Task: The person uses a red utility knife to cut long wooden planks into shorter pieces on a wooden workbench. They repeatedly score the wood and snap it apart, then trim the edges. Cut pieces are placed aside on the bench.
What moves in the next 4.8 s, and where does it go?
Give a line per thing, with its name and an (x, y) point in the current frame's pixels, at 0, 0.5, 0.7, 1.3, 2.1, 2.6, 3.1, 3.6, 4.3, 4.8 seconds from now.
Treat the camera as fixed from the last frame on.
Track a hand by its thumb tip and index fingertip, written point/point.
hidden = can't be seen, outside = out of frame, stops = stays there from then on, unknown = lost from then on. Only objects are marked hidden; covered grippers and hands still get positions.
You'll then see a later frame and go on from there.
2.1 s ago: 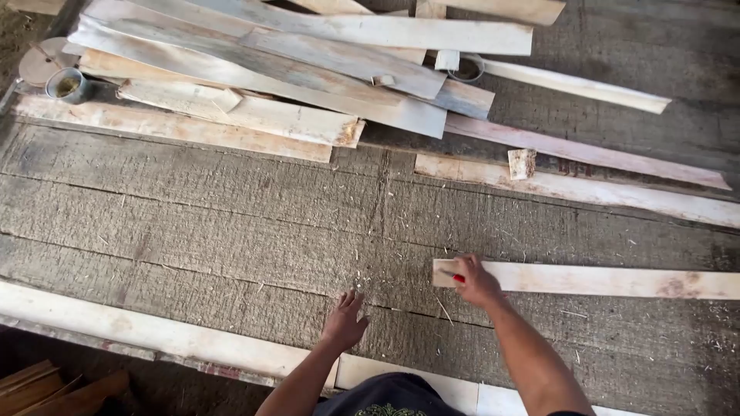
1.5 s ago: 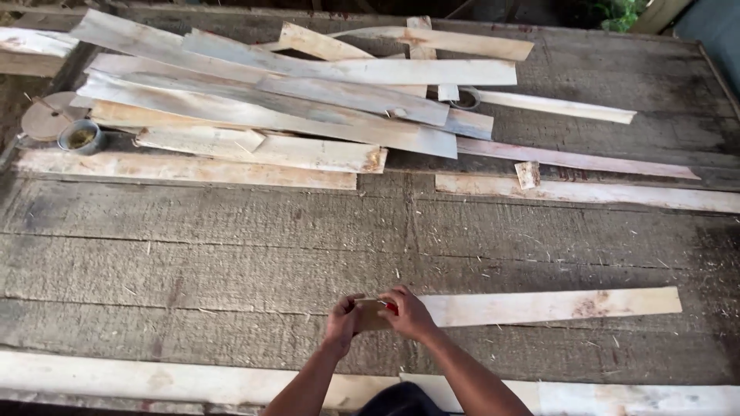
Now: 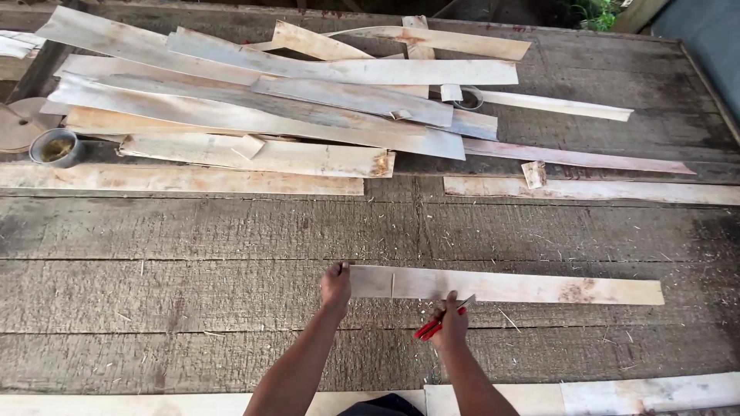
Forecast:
red utility knife: (443, 319) (445, 302) (444, 298) (451, 262) (421, 249) (420, 253) (461, 250) (461, 235) stops
long pale wooden strip with a brown knot: (504, 287) (502, 268) (503, 264) (517, 226) (510, 224) (511, 223) (511, 221) (517, 200) (506, 199) (509, 203)
left hand: (345, 265)/(354, 265) (345, 262)/(350, 254) (347, 256)/(349, 247) (364, 246)/(357, 223) (374, 256)/(372, 236) (381, 254)/(374, 232) (405, 240)/(408, 218) (405, 223)/(408, 200) (402, 221)/(402, 199) (407, 223)/(403, 202)
right hand: (452, 292)/(444, 301) (447, 277)/(453, 286) (446, 273)/(451, 282) (452, 242)/(457, 251) (407, 249)/(412, 256) (403, 251)/(405, 260) (460, 232)/(453, 237) (460, 218)/(460, 223) (455, 218)/(454, 222) (456, 223)/(455, 226)

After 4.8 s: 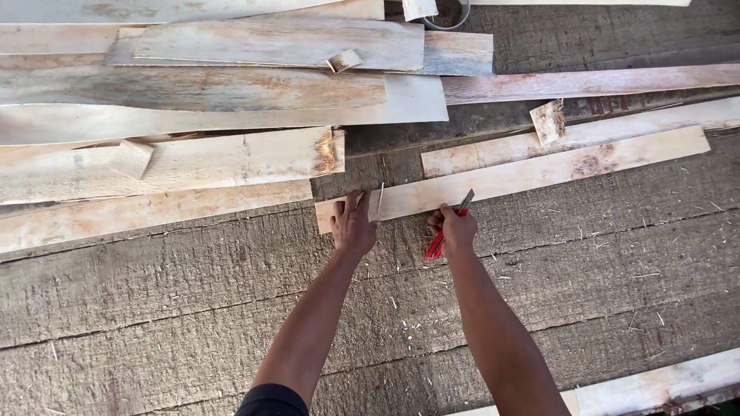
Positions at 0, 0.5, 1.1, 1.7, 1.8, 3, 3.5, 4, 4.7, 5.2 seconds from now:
red utility knife: (449, 225) (449, 230) (449, 229) (450, 229) (449, 228) (430, 195) (428, 194) (428, 200) (440, 227) (426, 196)
left hand: (377, 225)/(368, 194) (381, 227)/(370, 198) (377, 225)/(366, 197) (378, 223)/(369, 196) (379, 223)/(371, 195) (392, 223)/(408, 194) stops
right hand: (443, 206)/(442, 210) (444, 210)/(446, 214) (440, 208)/(442, 214) (443, 206)/(442, 213) (444, 206)/(443, 214) (429, 203)/(432, 203) (429, 205)/(431, 203) (430, 214)/(432, 211) (432, 238)/(437, 234) (426, 202)/(429, 206)

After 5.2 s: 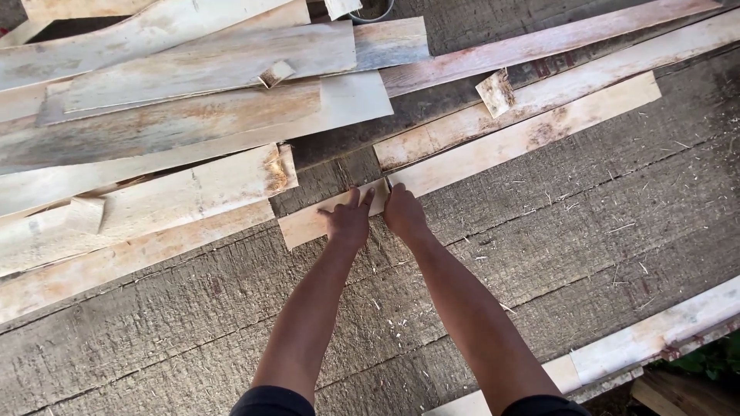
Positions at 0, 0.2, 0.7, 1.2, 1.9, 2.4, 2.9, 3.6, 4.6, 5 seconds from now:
red utility knife: (390, 190) (389, 188) (394, 205) (403, 216) (390, 189) (389, 188) (388, 187) (388, 187) (400, 217) (401, 203)
right hand: (389, 196)/(395, 199) (391, 197)/(395, 199) (398, 218)/(401, 214) (398, 225)/(401, 227) (391, 196)/(396, 199) (391, 195)/(396, 198) (392, 195)/(396, 198) (391, 197)/(394, 196) (404, 236)/(408, 217) (397, 216)/(403, 213)

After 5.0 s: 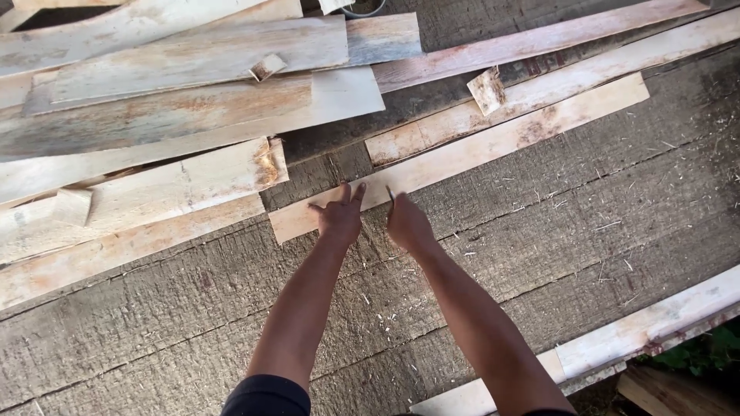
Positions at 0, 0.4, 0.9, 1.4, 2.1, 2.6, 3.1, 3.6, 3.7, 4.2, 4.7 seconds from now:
red utility knife: (392, 199) (380, 182) (378, 182) (378, 181) (379, 183) (384, 196) (395, 218) (421, 266) (423, 275) (405, 334) (390, 371)
long pale wooden strip with a brown knot: (460, 155) (463, 152) (460, 152) (460, 153) (461, 154) (461, 154) (460, 156) (469, 188) (464, 202) (462, 284) (423, 311)
left hand: (353, 219)/(362, 190) (353, 217)/(361, 190) (350, 217)/(360, 191) (351, 218)/(360, 191) (349, 217)/(360, 190) (350, 217)/(361, 190) (350, 219)/(359, 190) (377, 260)/(367, 216) (375, 283)/(366, 241) (358, 357)/(359, 322) (333, 386)/(311, 334)
right hand: (388, 211)/(394, 209) (379, 191)/(385, 194) (380, 190)/(384, 193) (378, 192)/(382, 193) (380, 200)/(384, 196) (388, 212)/(389, 210) (390, 243)/(401, 218) (407, 259)/(412, 263) (407, 269)/(414, 269) (387, 333)/(398, 330) (375, 368)/(384, 365)

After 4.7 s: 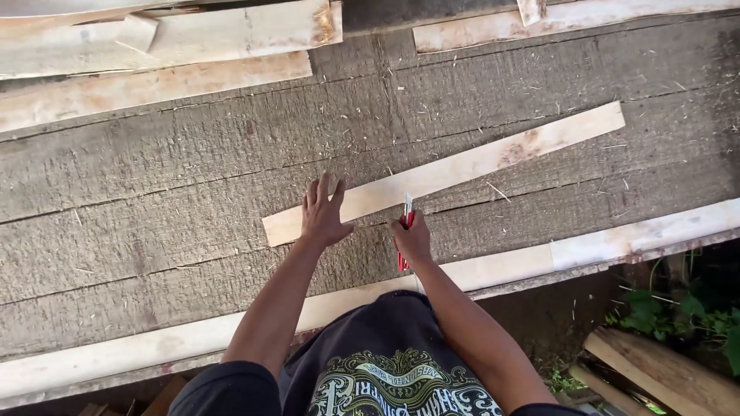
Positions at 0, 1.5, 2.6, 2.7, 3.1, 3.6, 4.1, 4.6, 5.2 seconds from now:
red utility knife: (406, 228) (373, 190) (361, 171) (361, 172) (360, 171) (359, 171) (366, 192) (369, 201) (361, 169)
long pale wooden strip with a brown knot: (446, 172) (440, 147) stops
left hand: (354, 229)/(341, 183) (335, 199)/(333, 171) (343, 192)/(345, 166) stops
right hand: (393, 223)/(401, 223) (363, 197)/(372, 192) (352, 185)/(360, 180) (353, 185)/(361, 179) (353, 186)/(362, 181) (357, 191)/(360, 182) (365, 212)/(373, 195) (367, 213)/(371, 208) (360, 184)/(365, 178)

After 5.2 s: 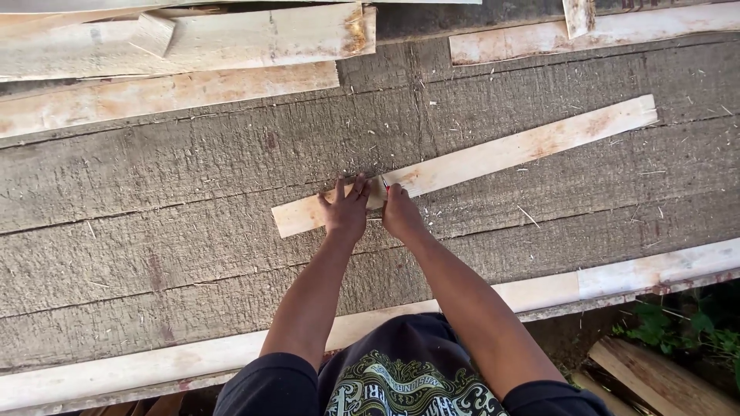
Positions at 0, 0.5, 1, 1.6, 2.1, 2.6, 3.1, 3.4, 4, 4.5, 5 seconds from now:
red utility knife: (387, 190) (385, 188) (387, 198) (399, 228) (394, 210) (410, 207) (414, 218) (417, 227) (448, 191) (469, 122) (469, 102)
long pale wooden strip with a brown knot: (465, 164) (464, 163) (465, 164) (460, 160) (460, 165) (476, 173) (542, 163) stops
short pale wooden piece: hidden hidden hidden hidden hidden hidden (360, 202) (338, 203) (384, 168) (403, 100) (400, 84)
left hand: (365, 211)/(369, 185) (365, 211)/(368, 184) (365, 211)/(367, 184) (364, 211)/(368, 183) (315, 217)/(279, 203) (311, 209)/(285, 201) (320, 220)/(318, 174) (325, 204)/(321, 199) (355, 178)/(349, 174) (348, 119)/(340, 111) (349, 106)/(341, 104)
right hand: (386, 205)/(391, 198) (386, 206)/(389, 198) (388, 219)/(390, 211) (395, 249)/(404, 232) (388, 221)/(393, 217) (405, 225)/(410, 220) (406, 222)/(413, 219) (404, 225)/(410, 226) (439, 174)/(452, 173) (457, 108)/(467, 106) (455, 85)/(466, 84)

